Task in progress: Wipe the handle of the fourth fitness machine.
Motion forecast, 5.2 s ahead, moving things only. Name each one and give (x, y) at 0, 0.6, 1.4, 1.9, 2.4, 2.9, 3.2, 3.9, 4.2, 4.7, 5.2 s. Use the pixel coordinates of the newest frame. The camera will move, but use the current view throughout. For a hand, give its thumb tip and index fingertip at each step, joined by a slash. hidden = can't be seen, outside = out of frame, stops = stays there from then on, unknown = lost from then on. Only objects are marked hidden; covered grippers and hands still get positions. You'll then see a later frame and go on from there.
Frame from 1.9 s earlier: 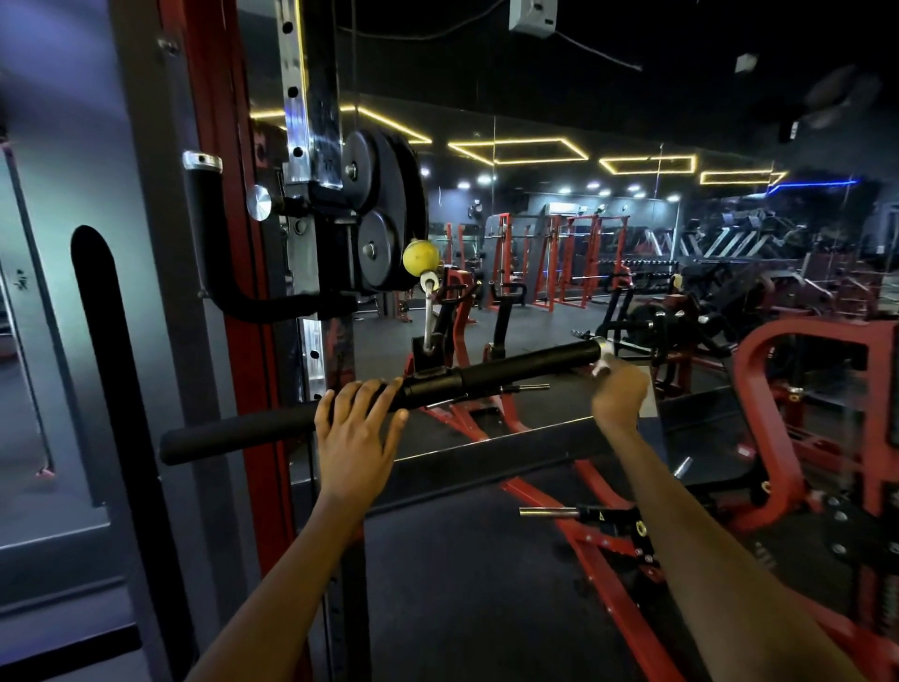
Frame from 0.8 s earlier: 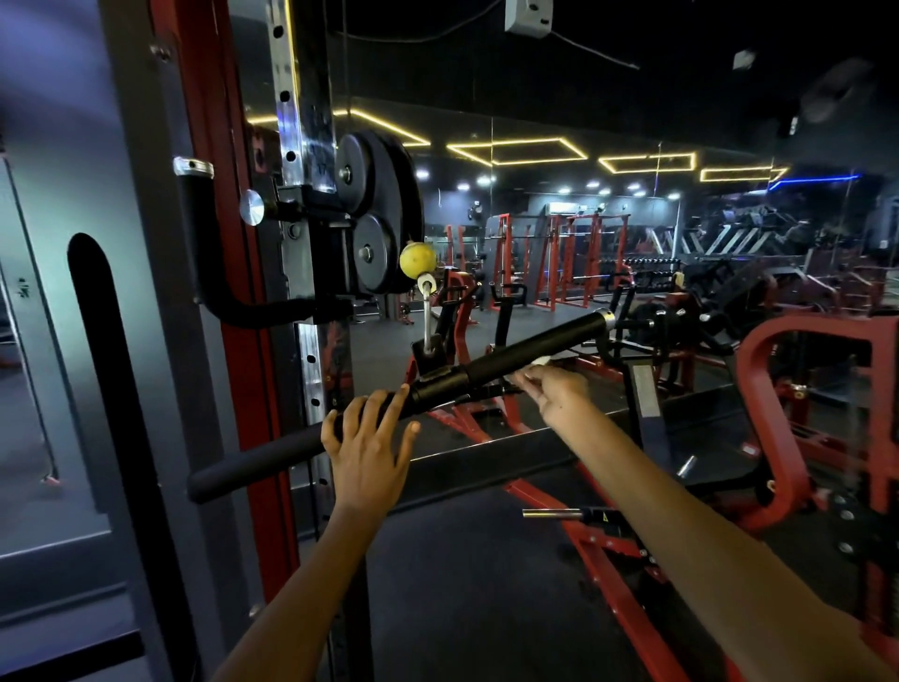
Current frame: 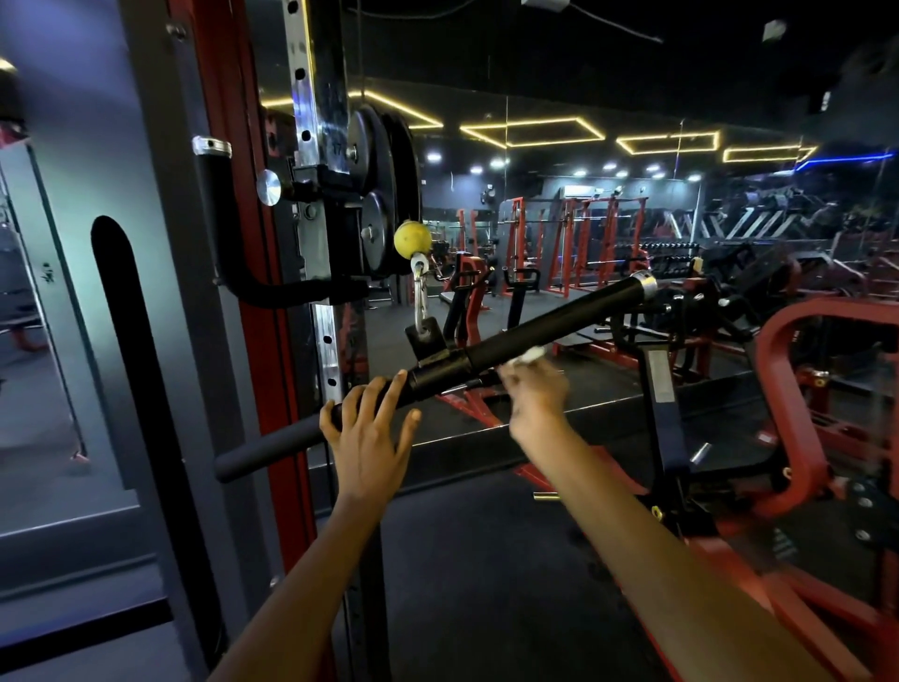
crumpled white wipe: (528, 357) (540, 337) (498, 342) (510, 336) (520, 329) (539, 323) (571, 318) (504, 327) (497, 331) (510, 368) (492, 374)
black straight cable bar: (442, 374) (441, 374) (422, 379) (420, 381) (413, 380) (411, 381) (405, 383) (397, 383) (400, 384) (405, 383) (426, 378)
left hand: (410, 408)/(394, 375) (405, 410)/(389, 374) (396, 406)/(376, 375) (394, 405)/(376, 378) (392, 406)/(375, 379) (389, 407)/(371, 382) (381, 409)/(366, 377) (367, 413)/(350, 382) (366, 411)/(354, 379) (370, 413)/(356, 381) (377, 415)/(360, 382)
right hand: (506, 367)/(506, 351) (537, 339)/(535, 333) (487, 351)/(491, 340) (514, 361)/(507, 340) (525, 342)/(521, 339) (533, 349)/(525, 345) (585, 326)/(578, 315) (495, 333)/(487, 337) (508, 338)/(503, 332) (489, 377)/(496, 362) (480, 377)/(487, 357)

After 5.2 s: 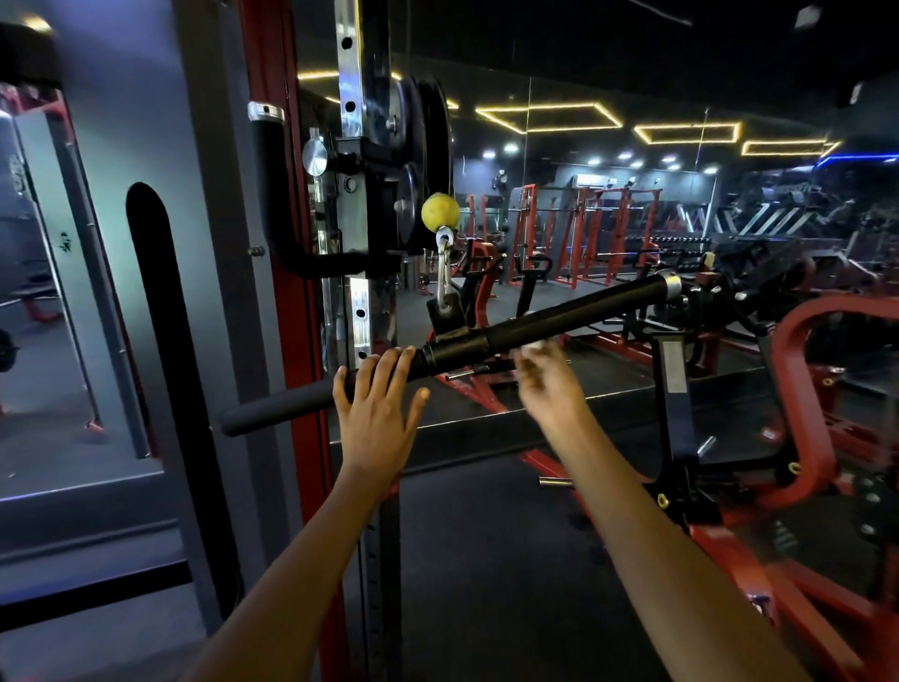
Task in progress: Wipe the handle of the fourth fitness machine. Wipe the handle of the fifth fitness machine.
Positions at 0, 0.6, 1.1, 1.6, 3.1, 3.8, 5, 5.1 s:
crumpled white wipe: (531, 349) (557, 333) (440, 378) (469, 338) (500, 433) outside (788, 414) (775, 404)
black straight cable bar: (458, 353) (453, 354) (444, 353) (440, 347) (474, 327) stops
left hand: (421, 383)/(402, 352) (409, 375)/(392, 348) (384, 390)/(362, 357) (334, 394)/(306, 363) (379, 489)/(369, 433) outside (748, 419)/(734, 410) (736, 404)/(723, 398)
right hand: (519, 352)/(527, 332) (542, 340)/(548, 327) (430, 381)/(439, 371) (469, 356)/(466, 336) (514, 450)/(516, 433) outside (799, 417)/(795, 416) (784, 404)/(781, 403)

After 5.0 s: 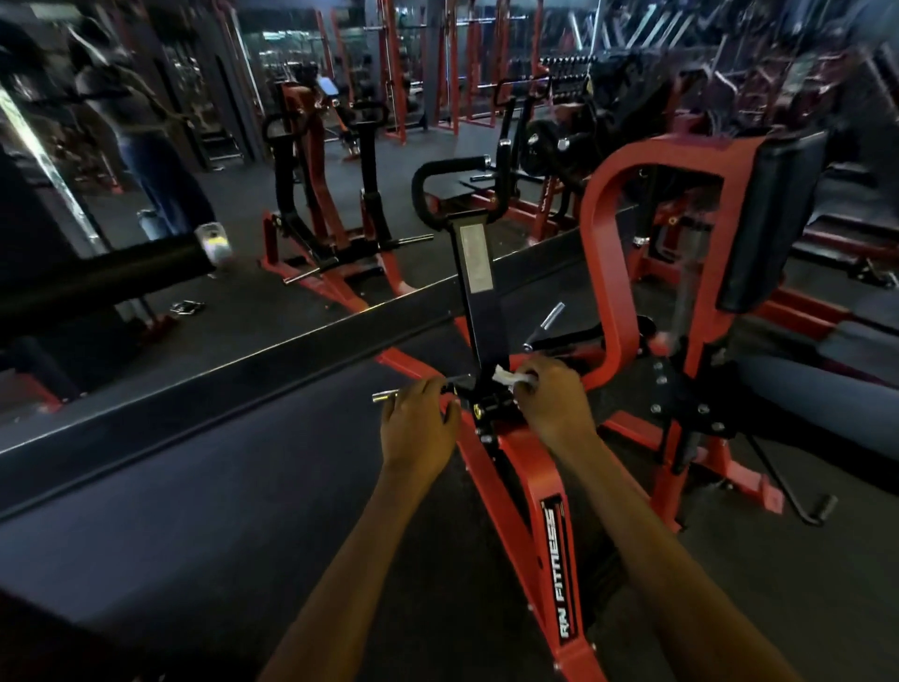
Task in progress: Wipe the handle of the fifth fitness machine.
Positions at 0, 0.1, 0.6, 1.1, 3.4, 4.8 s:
crumpled white wipe: (511, 378) (509, 354) (505, 238) (511, 208) (501, 167) (513, 156)
left hand: (452, 401)/(443, 383) (452, 369)/(444, 354) (470, 252)/(461, 239) (476, 220)/(465, 208) (477, 223)/(471, 217) (477, 220)/(471, 217)
right hand: (523, 384)/(521, 380) (520, 354)/(517, 351) (509, 240)/(508, 241) (516, 210)/(514, 204) (506, 174)/(503, 174) (513, 158)/(507, 157)

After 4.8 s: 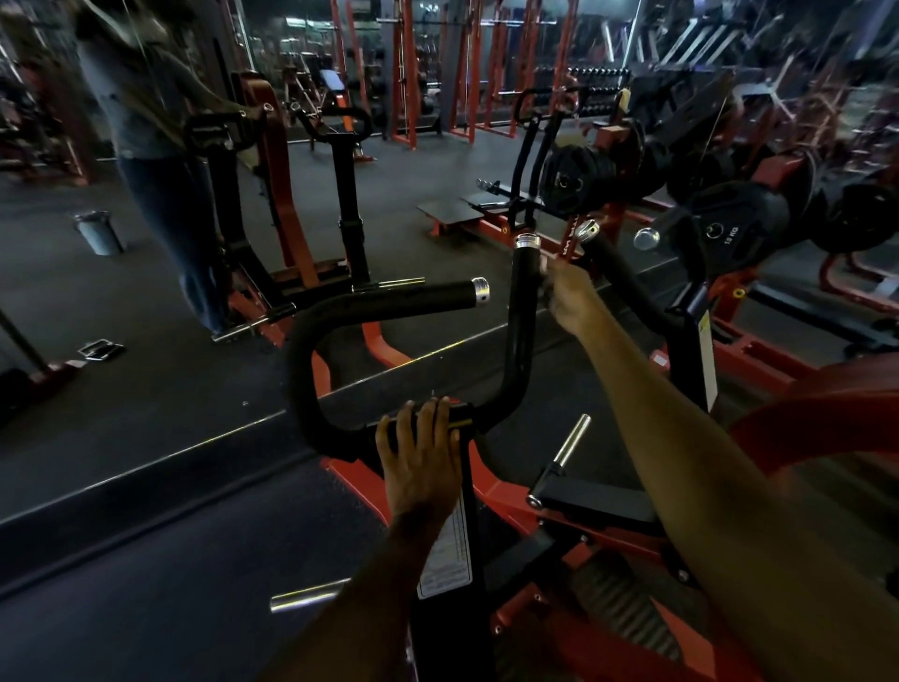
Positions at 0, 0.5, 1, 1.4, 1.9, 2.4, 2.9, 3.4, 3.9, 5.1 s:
crumpled white wipe: (544, 267) (554, 272) (565, 241) (511, 324) (494, 371) (505, 342) (552, 321) (545, 341) (531, 363) (492, 408)
right hand: (544, 271)/(530, 268) (544, 276)/(534, 273) (559, 255)/(551, 243) (510, 327)/(506, 314) (501, 341)/(487, 338) (501, 352)/(498, 350) (557, 322)/(556, 304) (544, 342)/(542, 342) (521, 373)/(505, 363) (500, 413)/(494, 398)

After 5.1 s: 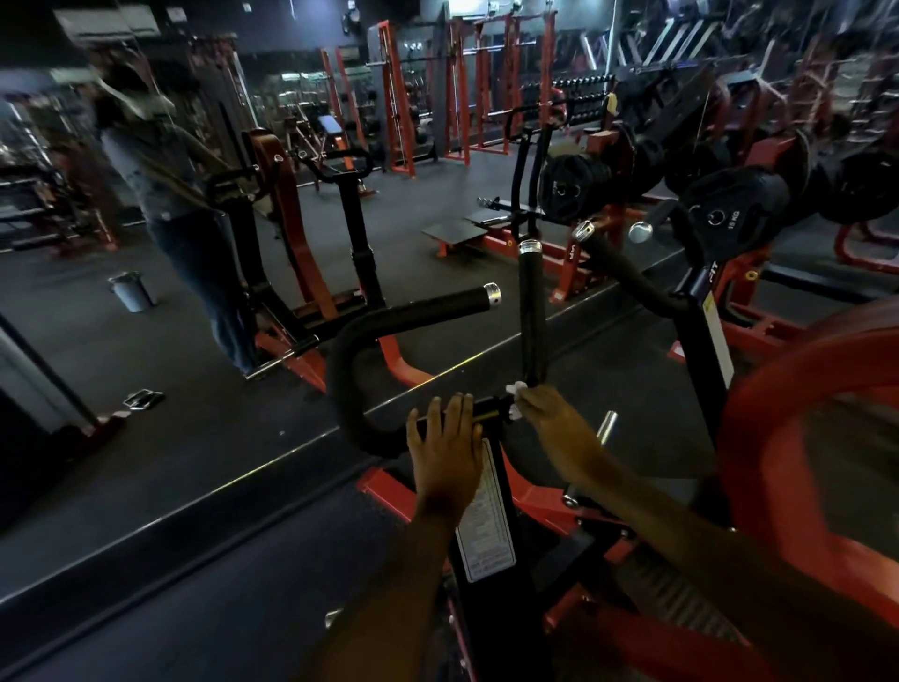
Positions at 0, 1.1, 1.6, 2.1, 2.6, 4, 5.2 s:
crumpled white wipe: (515, 398) (517, 413) (524, 419) (516, 387) (509, 410) (527, 408) (513, 417)
right hand: (523, 401)/(516, 389) (503, 439)/(502, 423) (527, 418)/(514, 418) (516, 424)/(508, 397) (512, 400)/(508, 395) (521, 400)/(516, 394) (527, 415)/(523, 403)

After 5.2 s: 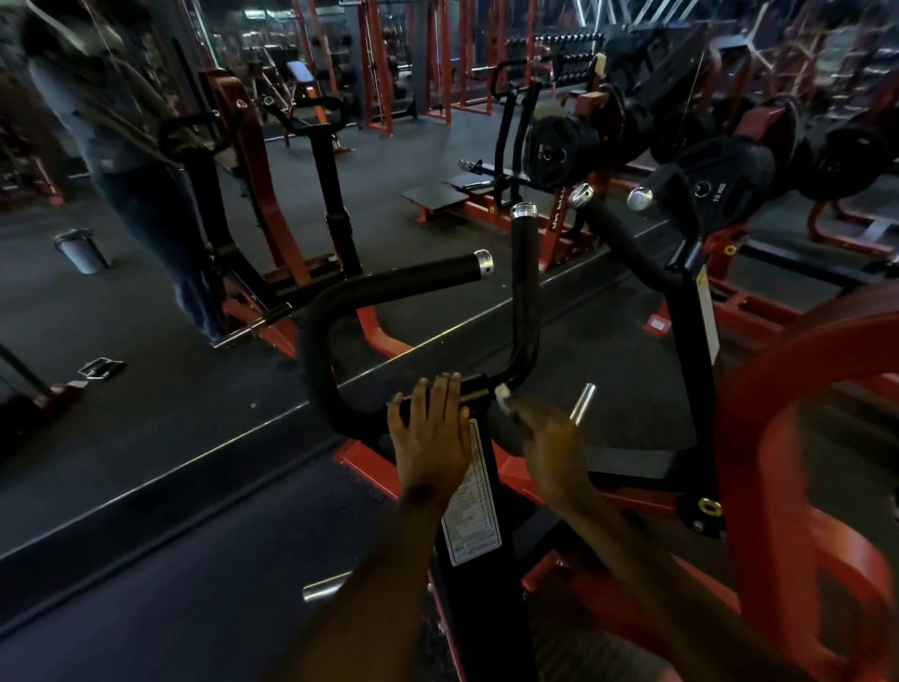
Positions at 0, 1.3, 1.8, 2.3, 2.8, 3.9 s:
crumpled white wipe: (503, 397) (510, 307) (511, 273) (539, 234) (544, 231) (538, 322)
right hand: (519, 395)/(514, 382) (517, 318)/(512, 320) (516, 284)/(514, 280) (546, 255)/(539, 241) (538, 259)/(525, 254) (549, 336)/(545, 318)

